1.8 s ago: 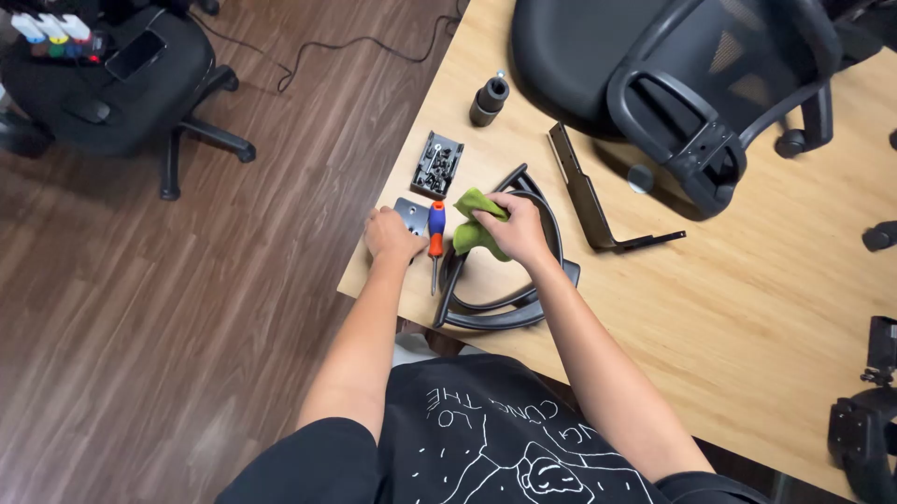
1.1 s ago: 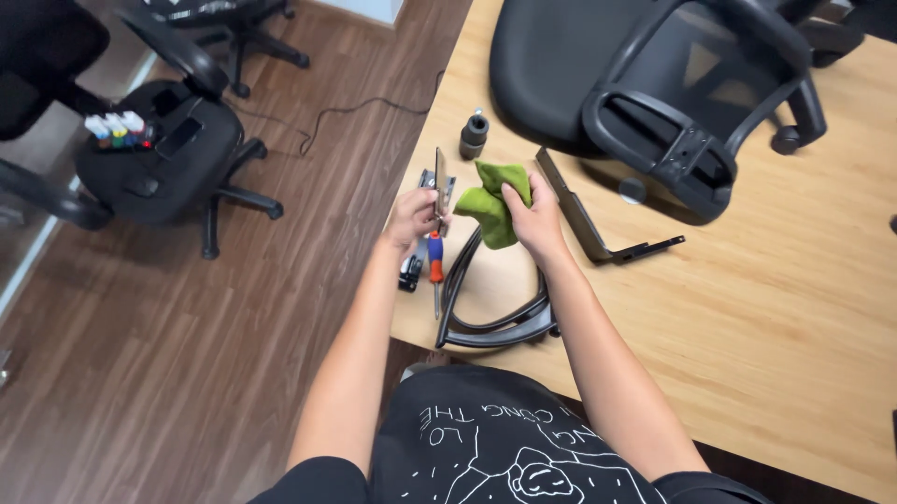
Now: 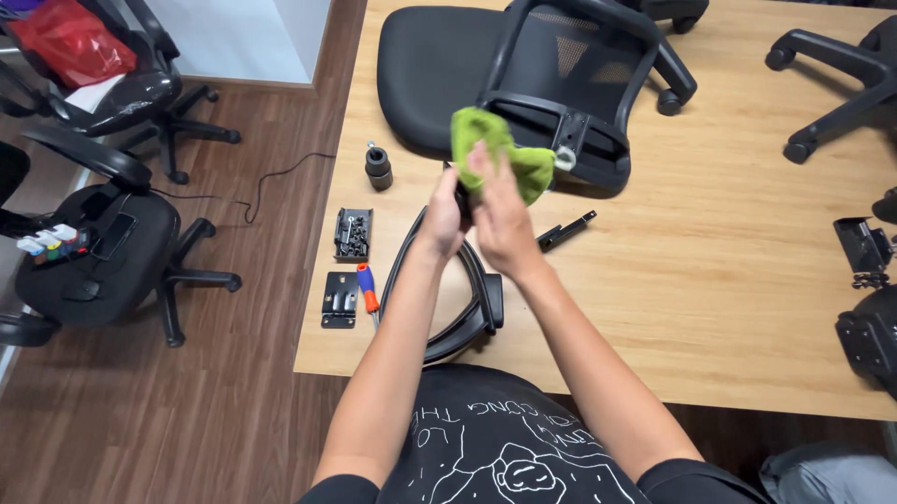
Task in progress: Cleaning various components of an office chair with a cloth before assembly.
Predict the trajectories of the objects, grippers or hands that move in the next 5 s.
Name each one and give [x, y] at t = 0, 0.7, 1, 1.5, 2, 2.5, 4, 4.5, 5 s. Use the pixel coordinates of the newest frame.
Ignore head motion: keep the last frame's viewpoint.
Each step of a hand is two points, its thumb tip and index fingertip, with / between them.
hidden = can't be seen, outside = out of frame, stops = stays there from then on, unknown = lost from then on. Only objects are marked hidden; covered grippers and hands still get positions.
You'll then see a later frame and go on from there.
green cloth: [498, 154] [473, 131] [487, 150] [502, 163] [469, 168] [471, 153] [461, 171] [478, 164] [497, 148]
black metal mounting plate: [462, 200] [456, 194] [458, 195] [447, 156] [425, 143] [429, 132] [443, 164] [445, 172] [449, 181]
left hand: [455, 164]/[484, 163] [439, 148]/[473, 141] [454, 156]/[463, 136] [424, 144]/[408, 115] [403, 138]/[390, 116] [411, 131]/[396, 106] [421, 140]/[443, 128] [412, 145]/[433, 137] [427, 138]/[463, 148]
right hand: [483, 206]/[472, 155] [478, 192]/[462, 144] [488, 203]/[468, 159] [506, 173]/[502, 138] [489, 207]/[471, 164] [486, 203]/[467, 163] [485, 202]/[456, 171] [488, 170]/[472, 149] [506, 161]/[492, 144]

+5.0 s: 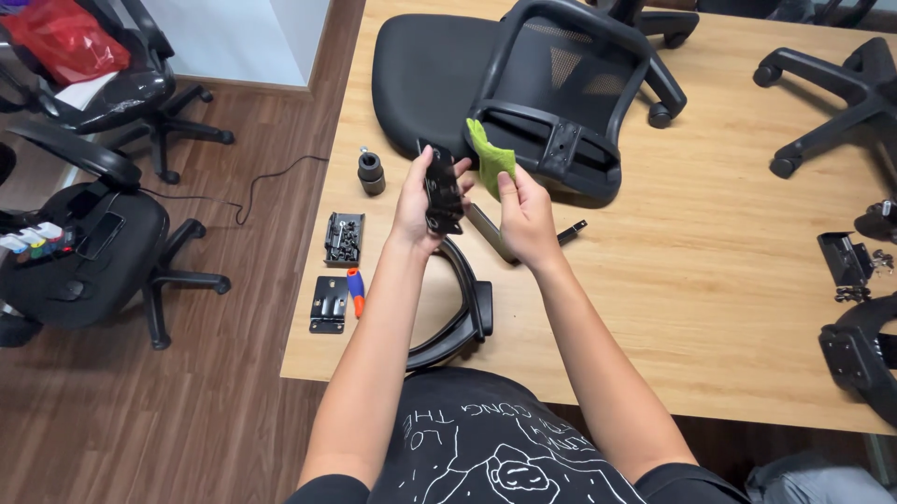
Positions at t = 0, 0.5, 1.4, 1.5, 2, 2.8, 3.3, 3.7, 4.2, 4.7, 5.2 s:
green cloth: [492, 160] [475, 153] [436, 194] [435, 214] [492, 214] [474, 237] [482, 232] [467, 232] [412, 231] [404, 233] [423, 225]
black metal mounting plate: [443, 190] [462, 194] [426, 163] [419, 170] [412, 239] [423, 279] [427, 279] [425, 275] [431, 289] stops
black metal mounting plate: [329, 304] [329, 304] [329, 304] [329, 304] [329, 304] [329, 304] [329, 304] [329, 304] [329, 304] [333, 296] [300, 260]
left hand: [423, 147]/[458, 157] [436, 157]/[478, 153] [386, 150]/[423, 138] [383, 150]/[428, 149] [414, 213]/[414, 216] [439, 281]/[403, 259] [439, 284]/[403, 259] [436, 281]/[407, 264] [320, 266]/[304, 265] [346, 298]/[328, 298] [312, 252]/[318, 245]
right hand: [500, 173]/[487, 155] [479, 177]/[470, 150] [439, 241]/[422, 214] [449, 231]/[425, 215] [500, 193]/[489, 193] [499, 209]/[484, 213] [486, 228]/[483, 210] [462, 231]/[462, 227] [408, 227]/[405, 221] [408, 221]/[403, 211] [441, 208]/[423, 197]

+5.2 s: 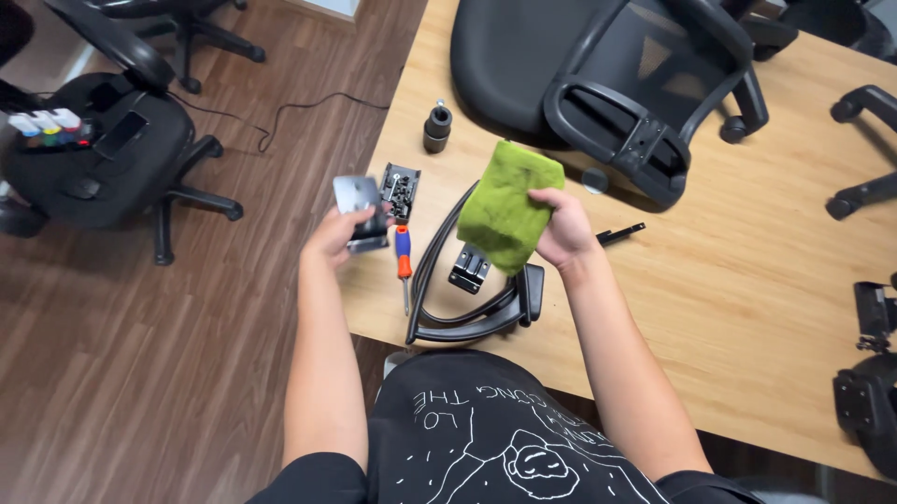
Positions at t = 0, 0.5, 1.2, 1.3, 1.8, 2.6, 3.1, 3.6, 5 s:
green cloth: [507, 204] [563, 175] [587, 159] [585, 159] [574, 155] [546, 189] [560, 187] [546, 197] [608, 184]
black metal mounting plate: [360, 213] [477, 172] [545, 189] [542, 191] [532, 170] [515, 138] [512, 144] [512, 139] [545, 195]
left hand: [372, 207]/[377, 199] [443, 126]/[485, 115] [539, 138]/[576, 137] [537, 138]/[574, 141] [528, 138]/[564, 138] [477, 113]/[509, 96] [472, 120]/[507, 107] [468, 119]/[501, 103] [517, 140]/[559, 144]
right hand: [534, 190]/[514, 174] [592, 167]/[568, 159] [561, 198]/[581, 146] [556, 197]/[579, 145] [546, 198]/[559, 143] [538, 232]/[542, 182] [554, 217]/[556, 178] [535, 240]/[533, 194] [619, 173]/[589, 172]

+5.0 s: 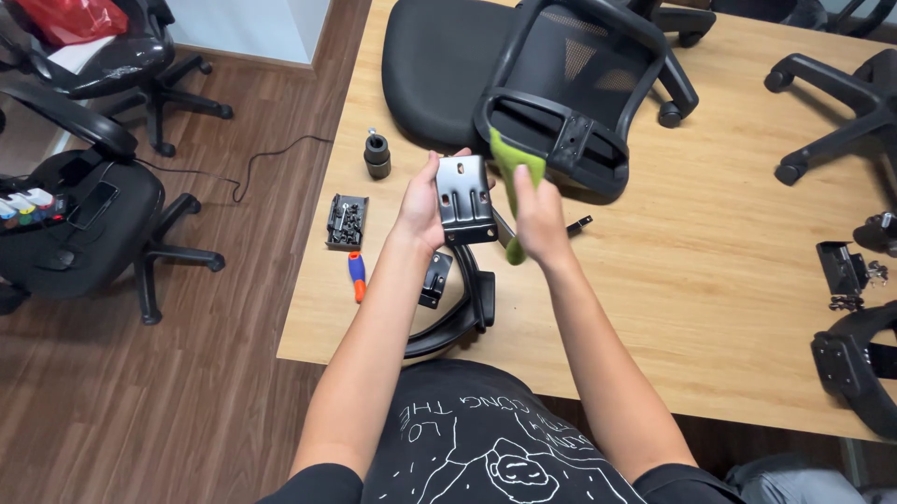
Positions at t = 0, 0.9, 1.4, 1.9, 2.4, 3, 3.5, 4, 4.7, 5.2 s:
green cloth: [517, 179] [472, 165] [462, 195] [460, 196] [455, 198] [499, 217] [506, 224] [523, 221] [512, 226] [480, 231]
black metal mounting plate: [465, 199] [468, 168] [438, 148] [438, 149] [437, 163] [420, 197] [430, 220] [427, 270] [426, 269] [418, 287]
left hand: [432, 151]/[473, 150] [436, 144]/[474, 137] [397, 129]/[430, 109] [397, 134]/[429, 113] [393, 145]/[424, 123] [394, 159]/[410, 148] [452, 218]/[427, 213] [443, 269]/[417, 263] [444, 279]/[414, 261] [436, 249]/[426, 227]
right hand: [522, 167]/[501, 171] [460, 202]/[452, 163] [444, 240]/[439, 191] [445, 230]/[433, 198] [447, 224]/[432, 205] [508, 185]/[489, 190] [518, 196]/[508, 205] [545, 193]/[521, 189] [527, 201]/[506, 206] [485, 210]/[474, 218]

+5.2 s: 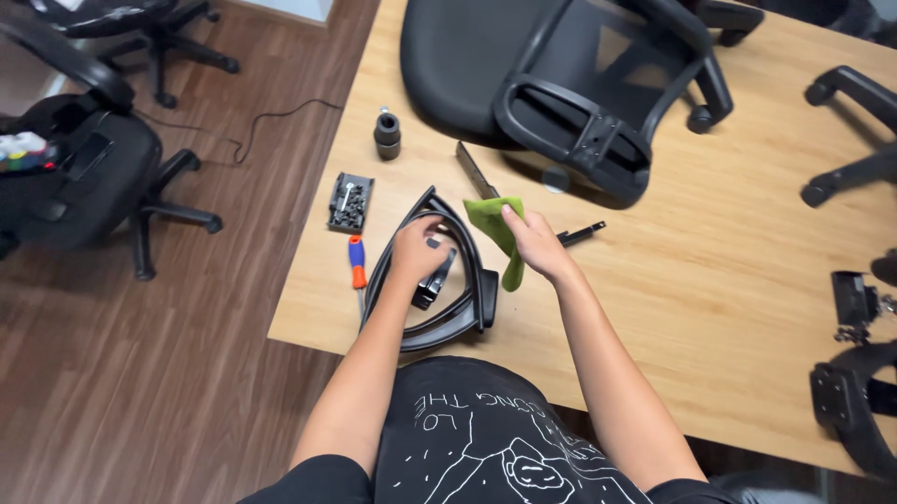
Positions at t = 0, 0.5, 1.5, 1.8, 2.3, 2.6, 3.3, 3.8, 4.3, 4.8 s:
green cloth: [498, 231] [470, 244] [475, 269] stops
black plastic tray-shaped cover: [350, 203] [350, 203] [350, 203] [356, 193] [374, 196] [368, 190] [364, 175] [365, 176] [358, 173] [343, 177]
bunch of black screws: [350, 206] [350, 206] [350, 206] [356, 195] [369, 197] [364, 186] [380, 178] [380, 177] [374, 173] [384, 185]
left hand: [448, 242]/[439, 217] [453, 221]/[455, 220] [376, 214]/[343, 207] [372, 208]/[328, 189] [367, 218]/[346, 179] [356, 206]/[344, 168] [365, 184]/[348, 139] [367, 187]/[353, 144] [361, 189]/[347, 143] [347, 193]/[332, 149]
right hand: [504, 209]/[491, 215] [483, 263]/[484, 251] [415, 191]/[412, 184] [386, 174]/[380, 167] [406, 167]/[392, 167] [411, 166]/[390, 172] [406, 173]/[393, 176] [407, 173]/[393, 176] [396, 195]/[393, 173] [403, 194]/[397, 175]

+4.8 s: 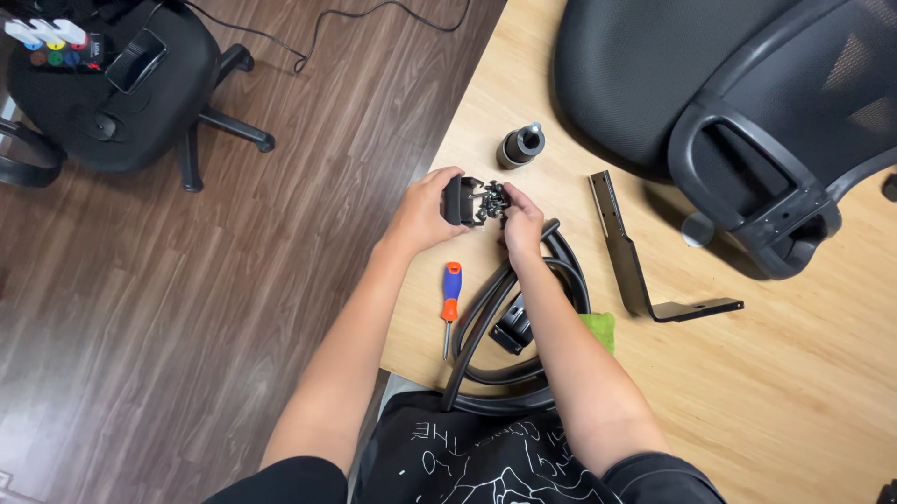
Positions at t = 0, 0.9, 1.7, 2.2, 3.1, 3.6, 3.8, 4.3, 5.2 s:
green cloth: [593, 335] [593, 335] [593, 335] [603, 338] [698, 312] [730, 327] [736, 360] [733, 339] [737, 325]
black plastic tray-shaped cover: [458, 200] [452, 204] [532, 237] [580, 270] [600, 307] [594, 289] [592, 279] [603, 268] [644, 296]
left hand: [468, 234]/[461, 174] [461, 234]/[450, 177] [531, 271]/[506, 206] [574, 300]/[546, 236] [617, 262]/[596, 243] [586, 237]/[620, 250] [593, 221]/[636, 232] [603, 210]/[643, 218] [621, 237]/[666, 235]
right hand: [509, 213]/[505, 185] [527, 194]/[519, 176] [574, 291]/[594, 257] [598, 309]/[593, 308] [695, 316]/[670, 280] [712, 326]/[683, 285] [687, 369]/[695, 318] [691, 353]/[695, 301] [720, 319]/[687, 270]

